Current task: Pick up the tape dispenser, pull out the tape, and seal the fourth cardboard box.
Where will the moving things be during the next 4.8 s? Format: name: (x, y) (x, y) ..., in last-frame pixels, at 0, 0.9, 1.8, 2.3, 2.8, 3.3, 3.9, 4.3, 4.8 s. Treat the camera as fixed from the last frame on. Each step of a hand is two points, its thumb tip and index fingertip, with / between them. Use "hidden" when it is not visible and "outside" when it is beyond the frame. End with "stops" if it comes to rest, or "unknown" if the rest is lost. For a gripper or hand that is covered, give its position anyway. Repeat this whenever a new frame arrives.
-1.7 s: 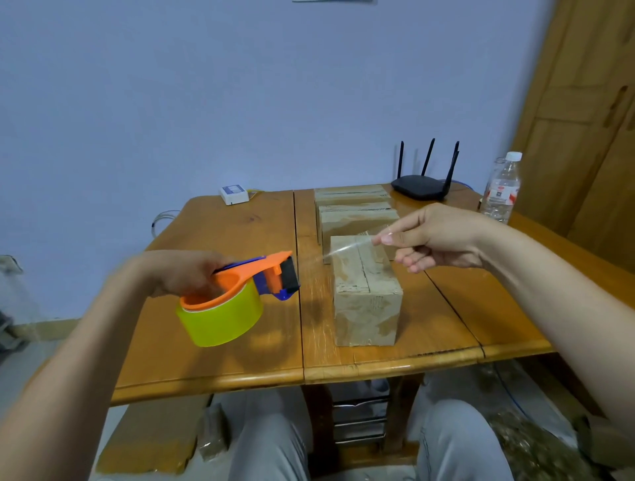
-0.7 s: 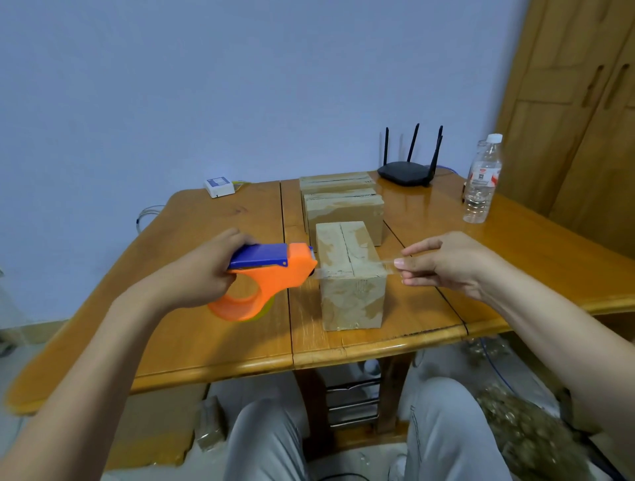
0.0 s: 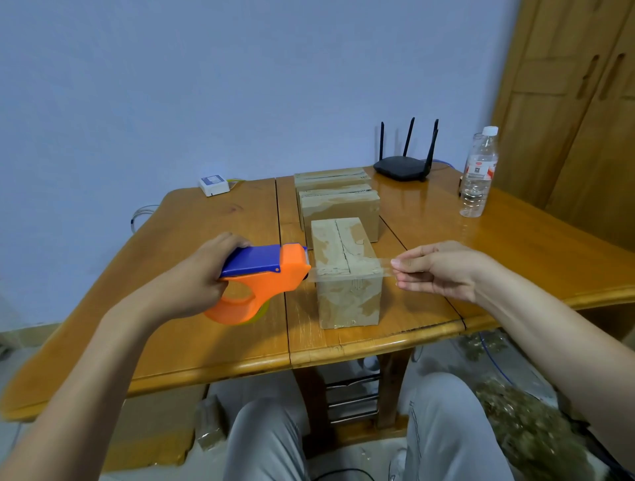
orange and blue tape dispenser with yellow roll: (258, 280) (256, 277) (254, 284) (253, 281) (251, 280) (250, 284) (244, 277) stops
left hand: (222, 279)/(257, 256) (220, 267)/(259, 247) (219, 272)/(259, 253) (220, 270)/(259, 251) (217, 267)/(256, 249) (216, 269)/(255, 254) (211, 267)/(246, 251) stops
right hand: (393, 269)/(391, 265) (391, 272)/(390, 270) (388, 278)/(382, 277) (388, 281)/(386, 281) (385, 284)/(380, 282) (374, 290)/(379, 290) (379, 270)/(360, 255) (377, 285)/(357, 264) (373, 290)/(361, 266)

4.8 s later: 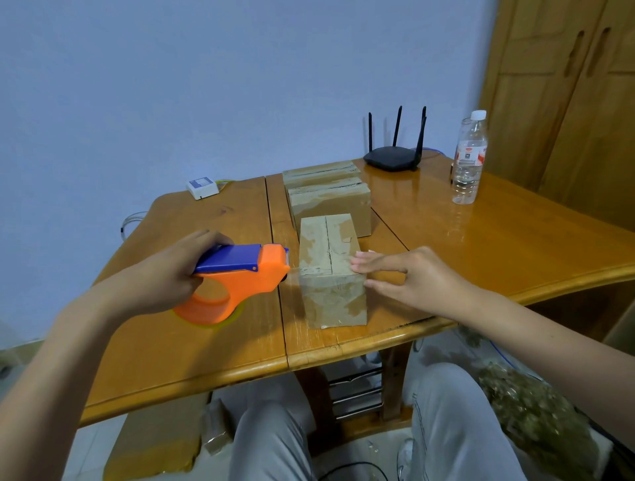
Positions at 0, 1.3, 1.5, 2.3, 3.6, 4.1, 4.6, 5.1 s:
orange and blue tape dispenser with yellow roll: (233, 280) (229, 284) (232, 287) (221, 294) (218, 300) (243, 290) (184, 284) (222, 303)
left hand: (198, 273)/(234, 252) (195, 275)/(235, 253) (198, 278)/(238, 257) (190, 293)/(229, 271) (188, 271)/(236, 267) (241, 248)/(261, 241) (162, 261)/(191, 256) (216, 294)/(208, 291)
right hand: (367, 286)/(354, 262) (337, 249)/(321, 241) (304, 262)/(292, 260) (317, 273)/(302, 270) stops

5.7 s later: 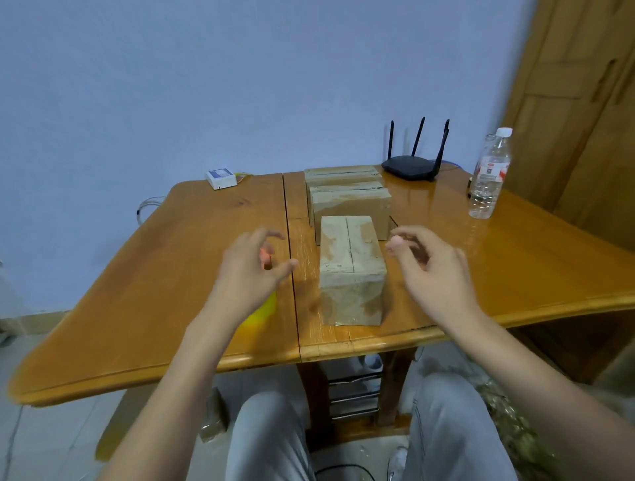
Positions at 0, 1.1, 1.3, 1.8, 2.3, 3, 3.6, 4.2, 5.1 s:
left hand: (297, 262)/(286, 237) (335, 283)/(333, 272) (333, 284)/(337, 268) (317, 291)/(306, 252) (316, 271)/(315, 267) (321, 283)/(314, 267) (317, 274)/(303, 259) (315, 277)/(303, 258) (319, 278)/(312, 262)
right hand: (393, 239)/(391, 228) (396, 284)/(399, 278) (393, 277)/(394, 261) (394, 275)/(390, 273) (388, 286)/(377, 285) (404, 282)/(399, 275) (405, 275)/(414, 261) (405, 277)/(413, 263) (398, 279)/(397, 278)

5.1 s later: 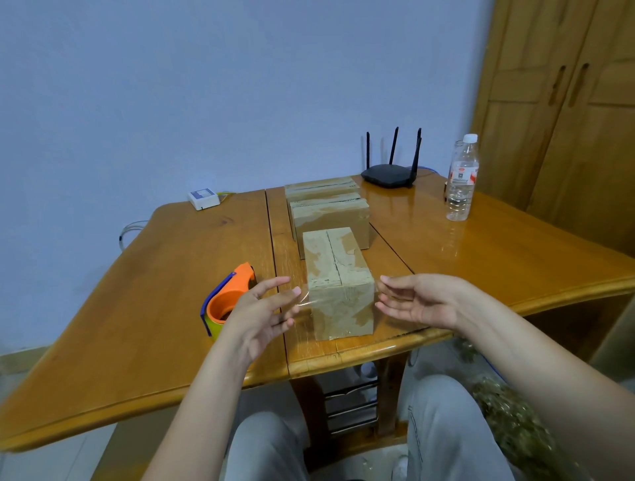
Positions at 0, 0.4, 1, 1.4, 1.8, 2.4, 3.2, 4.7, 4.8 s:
left hand: (302, 292)/(294, 277) (301, 292)/(295, 281) (307, 293)/(299, 285) (303, 294)/(295, 278) (304, 288)/(303, 273) (329, 280)/(334, 266) (341, 292)/(345, 277) (312, 298)/(311, 289) (310, 298)/(310, 291)
right hand: (378, 287)/(378, 286) (379, 287)/(377, 284) (375, 285)/(375, 284) (381, 281)/(386, 280) (379, 281)/(382, 283) (374, 271)/(369, 266) (359, 292)/(352, 280) (385, 286)/(382, 281) (385, 287)/(381, 281)

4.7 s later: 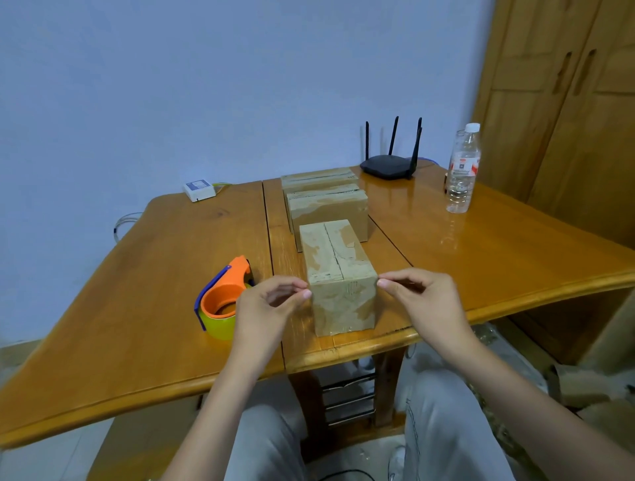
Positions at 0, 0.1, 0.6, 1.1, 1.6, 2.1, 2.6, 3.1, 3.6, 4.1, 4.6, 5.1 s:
small cardboard box: (339, 278) (339, 278) (339, 278) (339, 278) (341, 274) (340, 273) (339, 272) (342, 275) (343, 275) (338, 234) (310, 197) (337, 252)
left hand: (308, 292)/(307, 283) (306, 293)/(307, 285) (297, 292)/(301, 288) (305, 295)/(306, 290) (324, 292)/(330, 262) (326, 292)/(327, 262) (329, 293)/(326, 265) (333, 301)/(326, 264) (347, 331)/(318, 262) (358, 294)/(280, 205) (296, 192)/(243, 169) (286, 211)/(285, 227)
right hand: (383, 281)/(380, 275) (384, 281)/(379, 275) (386, 281)/(383, 274) (382, 284)/(378, 277) (367, 285)/(363, 255) (367, 275)/(360, 260) (360, 281)/(359, 265) (359, 287)/(359, 266) (354, 304)/(360, 254) (348, 226)/(364, 198) (352, 173)/(356, 161) (347, 255)/(357, 201)

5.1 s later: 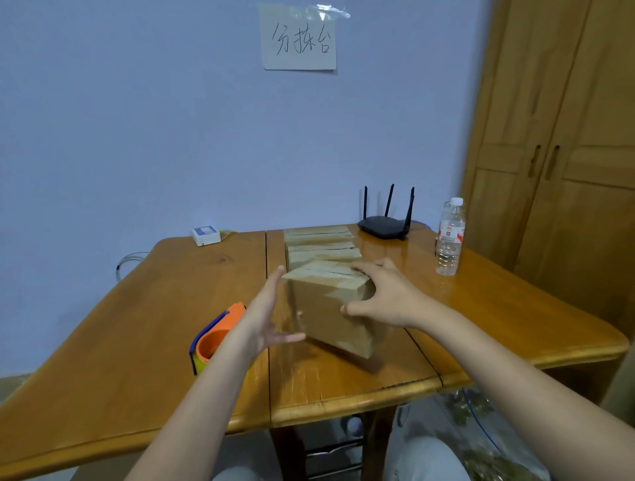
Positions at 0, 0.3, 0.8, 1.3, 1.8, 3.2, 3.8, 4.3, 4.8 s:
orange and blue tape dispenser with yellow roll: (215, 338) (215, 338) (215, 338) (215, 338) (225, 338) (258, 309) (245, 310) (244, 307) (248, 298)
small cardboard box: (330, 305) (339, 320) (334, 328) stops
left hand: (287, 265)/(284, 278) (338, 307)/(321, 284) (329, 329)/(332, 313) (251, 300)/(254, 289) (230, 344)/(210, 336) (252, 326)/(260, 322) (228, 325)/(241, 323) (240, 313)/(244, 305) (237, 296)/(249, 292)
right hand: (339, 308)/(351, 260) (333, 336)/(353, 284) (337, 334)/(338, 303) (316, 284)/(324, 269) (273, 286)/(276, 282) (299, 277)/(309, 275) (341, 265)/(351, 265) (350, 280)/(349, 284) (358, 269)/(351, 283)

